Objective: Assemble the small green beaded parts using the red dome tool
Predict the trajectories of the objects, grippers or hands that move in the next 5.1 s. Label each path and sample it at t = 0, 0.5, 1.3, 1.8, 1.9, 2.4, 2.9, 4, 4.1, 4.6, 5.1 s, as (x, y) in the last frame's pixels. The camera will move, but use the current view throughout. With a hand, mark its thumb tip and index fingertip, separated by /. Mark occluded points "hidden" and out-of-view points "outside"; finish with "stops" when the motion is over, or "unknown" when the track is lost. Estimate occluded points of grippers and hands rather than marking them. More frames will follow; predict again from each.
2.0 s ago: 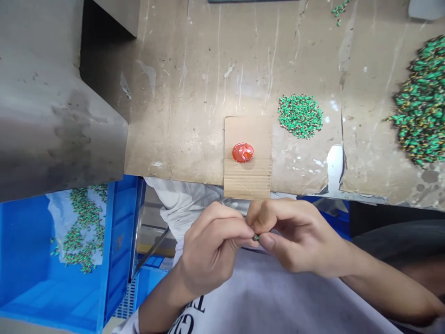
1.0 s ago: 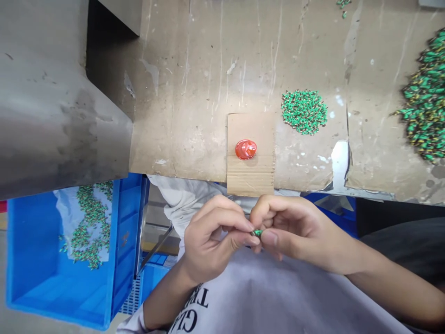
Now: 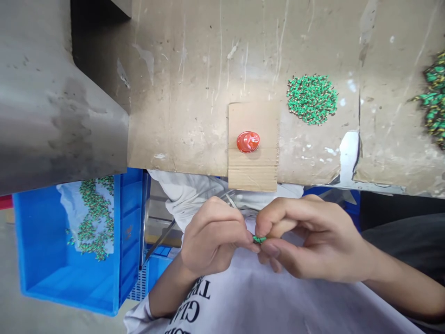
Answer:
green and gold beaded assembly: (259, 239) (260, 239) (255, 238) (263, 240) (263, 241) (260, 238) (265, 234) (263, 240) (263, 241) (267, 241) (268, 243)
left hand: (248, 228)/(252, 242) (254, 228)/(252, 242) (265, 244)/(249, 234) (275, 250)/(253, 244) (268, 244)/(252, 243) (263, 234)/(253, 240) (269, 237)/(260, 238) (263, 236)/(262, 247) (262, 235)/(262, 249) (260, 236)/(267, 250) (269, 246)/(264, 252)
right hand: (257, 250)/(261, 246) (260, 244)/(261, 245) (259, 243)/(260, 244) (260, 249)/(262, 247) (262, 248)/(264, 247) (273, 246)/(260, 253) (274, 238)/(271, 247) (268, 234)/(265, 250) (266, 233)/(266, 250) (272, 239)/(271, 252) (288, 253)/(277, 257)

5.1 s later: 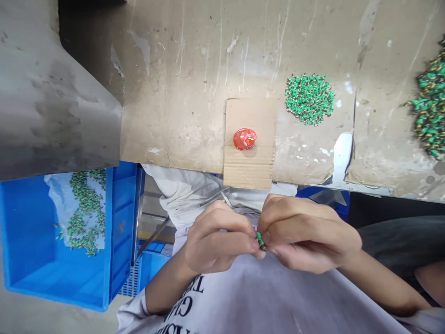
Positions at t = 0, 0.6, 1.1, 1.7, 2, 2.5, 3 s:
left hand: (260, 243)/(255, 249) (267, 247)/(253, 246) (269, 249)/(250, 245) (269, 237)/(255, 242) (246, 226)/(258, 242) (279, 243)/(258, 245) (272, 238)/(249, 240)
right hand: (279, 250)/(267, 254) (275, 251)/(261, 253) (271, 245)/(259, 250) (274, 243)/(264, 247) (269, 239)/(256, 242) (277, 242)/(268, 240) (288, 237)/(271, 238)

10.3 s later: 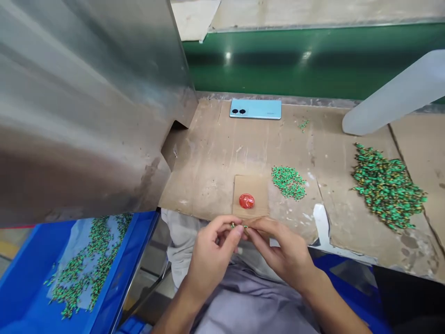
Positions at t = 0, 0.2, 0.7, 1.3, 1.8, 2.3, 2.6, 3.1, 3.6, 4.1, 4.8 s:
green and gold beaded assembly: (233, 225) (233, 232) (235, 230) (246, 237) (242, 232) (237, 220) (236, 221) (232, 220) (233, 220) (233, 222) (242, 234)
tiny green pegged part: (245, 227) (244, 228) (251, 232) (260, 237) (254, 231) (260, 200) (256, 200) (256, 202) (255, 202) (255, 202) (257, 231)
left hand: (241, 227)/(242, 227) (239, 229)/(240, 232) (240, 230)/(244, 233) (254, 238)/(257, 239) (249, 231)/(251, 234) (242, 223)/(239, 217) (243, 224)/(240, 218) (238, 224)/(234, 217) (238, 225)/(238, 216) (240, 227)/(238, 217) (249, 239)/(244, 233)
right hand: (251, 234)/(244, 233) (248, 234)/(240, 233) (251, 234)/(243, 230) (258, 237)/(260, 247) (256, 232)/(255, 236) (262, 202)/(261, 204) (260, 202)/(257, 204) (261, 204)/(256, 205) (260, 204)/(255, 206) (260, 204)/(256, 207) (260, 230)/(257, 231)

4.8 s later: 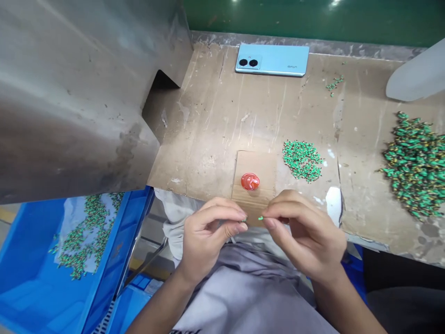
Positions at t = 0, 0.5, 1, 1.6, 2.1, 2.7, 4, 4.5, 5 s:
green and gold beaded assembly: (243, 222) (249, 226) (251, 230) (245, 236) (242, 240) (245, 240) (238, 240) (239, 241) (236, 242)
tiny green pegged part: (261, 218) (252, 225) hidden hidden hidden hidden hidden hidden hidden
left hand: (251, 227)/(246, 221) (256, 233)/(248, 223) (256, 235)/(252, 229) (254, 239)/(246, 239) (253, 252)/(244, 237) (255, 251)/(248, 239) (239, 253)/(234, 239) (243, 257)/(235, 240) (240, 258)/(232, 242)
right hand: (264, 216)/(262, 219) (254, 223)/(253, 229) (254, 224)/(254, 233) (255, 237)/(247, 242) (251, 237)/(248, 249) (253, 235)/(250, 248) (248, 244)/(246, 245) (244, 240)/(247, 243) (241, 246)/(242, 248)

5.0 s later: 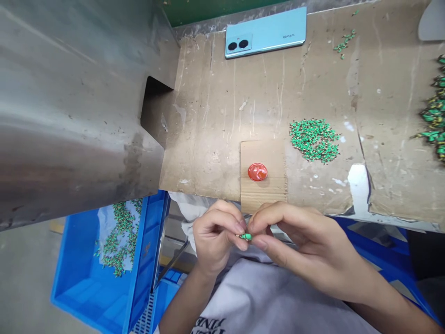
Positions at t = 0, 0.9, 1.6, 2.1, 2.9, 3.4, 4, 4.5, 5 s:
green and gold beaded assembly: (245, 237) (249, 237) (254, 236) (253, 240) (252, 249) (254, 244) (257, 245) (255, 249) (252, 254)
left hand: (251, 252)/(243, 237) (257, 255)/(241, 237) (261, 247)/(246, 242) (263, 262)/(243, 243) (268, 261)/(247, 254) (259, 248)/(254, 244) (251, 253)/(257, 257) (251, 251)/(252, 256) (244, 262)/(254, 264)
right hand: (251, 240)/(252, 242) (248, 239)/(248, 248) (253, 236)/(253, 245) (255, 242)/(252, 248) (257, 247)/(253, 258) (265, 245)/(260, 259) (262, 246)/(259, 262) (263, 244)/(260, 261) (260, 249)/(258, 267)

